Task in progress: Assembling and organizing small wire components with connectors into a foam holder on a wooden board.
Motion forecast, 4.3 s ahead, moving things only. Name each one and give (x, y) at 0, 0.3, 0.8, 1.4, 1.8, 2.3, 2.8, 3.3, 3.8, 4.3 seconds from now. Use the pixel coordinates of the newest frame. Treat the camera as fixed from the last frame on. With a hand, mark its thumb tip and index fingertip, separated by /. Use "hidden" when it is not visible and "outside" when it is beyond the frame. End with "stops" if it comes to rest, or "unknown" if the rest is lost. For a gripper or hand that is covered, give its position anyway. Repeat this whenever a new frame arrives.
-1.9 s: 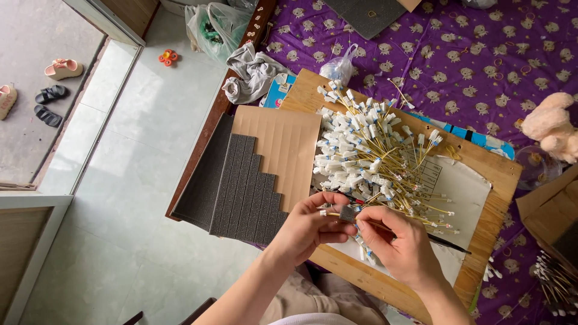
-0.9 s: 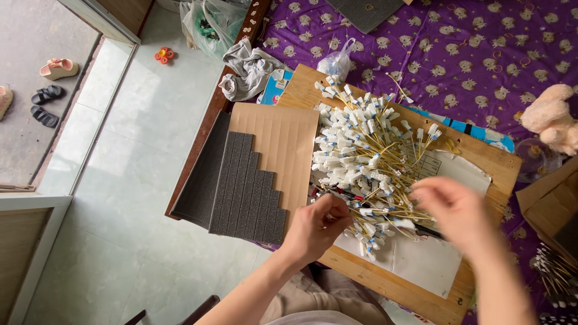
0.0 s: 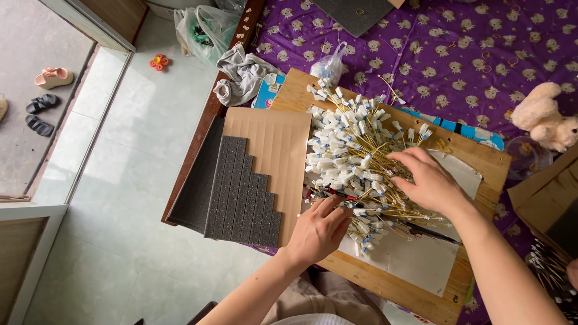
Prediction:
bunch of yellow wires with white connectors: hidden hidden (380, 157) (382, 158) (397, 148) (383, 130) (476, 152) (472, 157) (474, 175) (399, 192)
left hand: (348, 218)/(349, 215) (349, 220)/(350, 215) (356, 206)/(359, 201) (380, 159)/(383, 145) (393, 156)/(390, 155) (393, 140)/(384, 153) (375, 144)/(393, 149) (386, 153)/(390, 171) (362, 146)/(352, 130) (360, 169)/(384, 165)
right hand: (396, 180)/(392, 158) (386, 167)/(382, 151) (394, 161)/(390, 155) (422, 172)/(407, 157) (408, 179)/(393, 159) (447, 152)/(433, 121) (522, 115)/(472, 125) (505, 113)/(483, 112) (493, 138)/(468, 129) (398, 169)/(367, 163)

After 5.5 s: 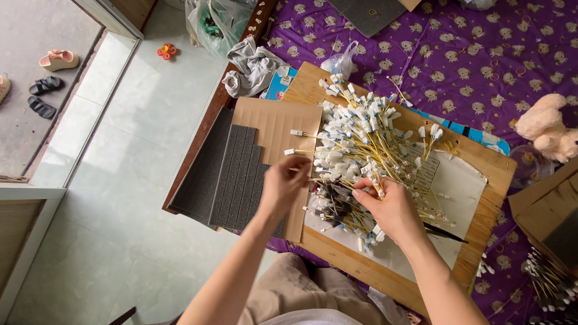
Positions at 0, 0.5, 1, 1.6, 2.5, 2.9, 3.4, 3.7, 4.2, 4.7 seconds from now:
bunch of yellow wires with white connectors: (379, 190) (378, 191) (380, 191) (381, 192) (396, 199) (399, 198) (393, 202) (391, 203) (398, 196) (384, 185)
small grey foam pad: hidden hidden hidden (347, 191) (355, 185) (354, 197) (355, 202) hidden hidden hidden
left hand: (309, 167)/(309, 163) (269, 182)/(272, 172) (271, 183)/(263, 172) (345, 195)/(342, 197) (323, 168)/(358, 183) (353, 205)/(350, 179) (351, 203)/(355, 169) (357, 212)/(359, 186) (352, 204)/(347, 197) (340, 177)/(333, 188)
right hand: (358, 196)/(358, 191) (356, 195)/(356, 190) (355, 196)/(355, 188) (356, 195)/(355, 187) (366, 205)/(370, 202) (364, 201)/(367, 196) (361, 206)/(364, 204) (365, 201)/(359, 205) (378, 188)/(364, 188) (365, 182)/(361, 190)

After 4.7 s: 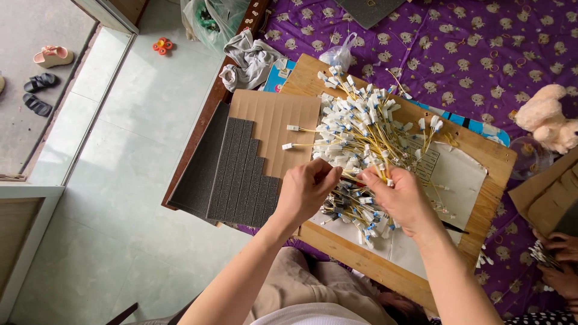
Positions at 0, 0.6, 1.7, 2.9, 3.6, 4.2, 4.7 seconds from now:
bunch of yellow wires with white connectors: (385, 179) (374, 186) (375, 185) (401, 187) (402, 190) (397, 197) (388, 196)
small grey foam pad: hidden hidden (348, 187) (365, 175) (360, 191) (358, 190) hidden
left hand: (339, 170)/(333, 182) (273, 177)/(281, 164) (345, 192)/(339, 198) (341, 161)/(366, 172) (349, 190)/(357, 192) (341, 170)/(358, 164) (364, 205)/(374, 189)
right hand: (366, 176)/(361, 184) (355, 189)/(358, 186) (354, 185)/(355, 181) (369, 191)/(373, 187) (368, 192)/(371, 188) (369, 203)/(368, 200) (362, 203)/(362, 206)

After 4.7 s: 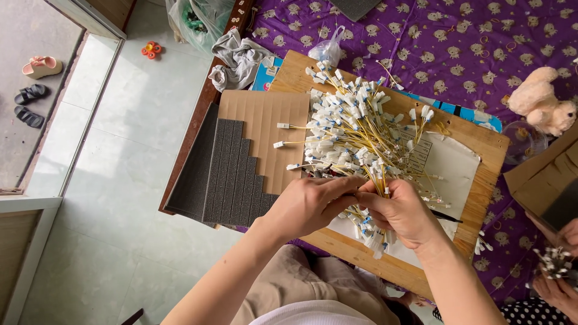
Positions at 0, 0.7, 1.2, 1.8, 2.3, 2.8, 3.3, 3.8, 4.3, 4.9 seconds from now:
bunch of yellow wires with white connectors: (381, 189) (386, 184) (366, 175) (365, 176) (365, 175) (367, 177) (368, 179) (389, 184) (389, 187) (383, 187)
small grey foam pad: (239, 129) (239, 129) (239, 129) hidden hidden (333, 184) (343, 181) (351, 172) (347, 183) (348, 190)
left hand: (355, 199)/(365, 183) (352, 171)/(349, 158) (326, 166)/(324, 170) (244, 143)/(245, 123) (246, 146)/(234, 129) (327, 191)/(325, 187) (341, 179)/(335, 186) (317, 157)/(353, 173) (344, 190)/(347, 168) (351, 205)/(351, 159)
right hand: (355, 198)/(355, 200) (363, 173)/(350, 190) (347, 175)/(351, 175) (349, 176)/(352, 178) (349, 178)/(353, 179) (348, 179)/(350, 181) (349, 185)/(350, 184) (361, 193)/(365, 189) (355, 196)/(357, 193) (357, 195)/(355, 195)

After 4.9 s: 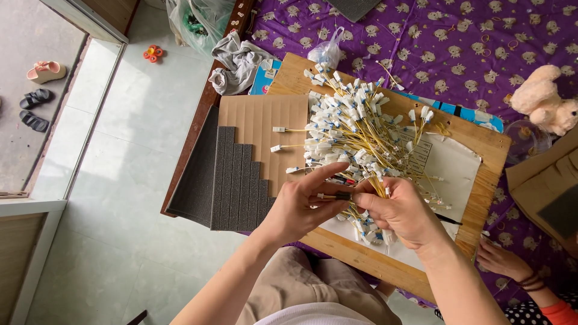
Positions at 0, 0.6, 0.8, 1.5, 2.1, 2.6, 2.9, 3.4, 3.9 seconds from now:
bunch of yellow wires with white connectors: (381, 190) (416, 173) (397, 180) (363, 178) (362, 180) (363, 180) (369, 181) stops
small grey foam pad: (230, 135) (230, 135) (230, 135) (230, 135) (230, 137) (231, 139) (223, 127) (338, 188) (340, 187)
left hand: (348, 209)/(348, 162) (337, 196)/(337, 189) (338, 193)/(338, 184) (329, 170)/(324, 175) (243, 135)/(245, 122) (237, 146)/(229, 138) (234, 143)/(213, 131) (333, 193)/(330, 192) (336, 184)/(331, 188)
right hand: (355, 198)/(353, 198) (397, 163)/(383, 165) (384, 174)/(371, 177) (346, 171)/(341, 187) (345, 180)/(348, 182) (345, 180)/(349, 183) (346, 182)/(350, 182) stops

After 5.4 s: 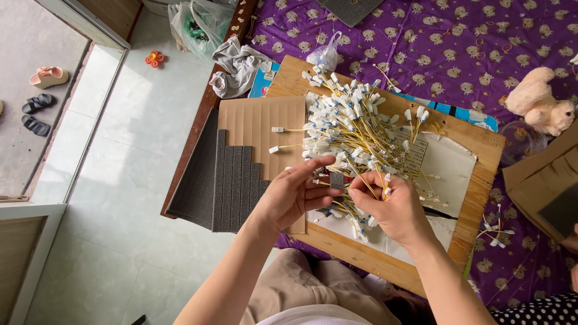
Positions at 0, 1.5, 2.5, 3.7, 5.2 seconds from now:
bunch of yellow wires with white connectors: (382, 188) (378, 187) (357, 179) (364, 179) (369, 186)
small grey foam pad: (248, 154) (248, 154) (246, 160) (337, 180) hidden
left hand: (317, 165)/(333, 160) (333, 195)/(334, 188) (250, 164)/(238, 152) (332, 176)/(327, 190) (343, 197)/(344, 161)
right hand: (349, 193)/(349, 187) (357, 178)/(352, 166) (339, 180)/(340, 175) (350, 182)/(350, 179) (347, 189)/(349, 194)

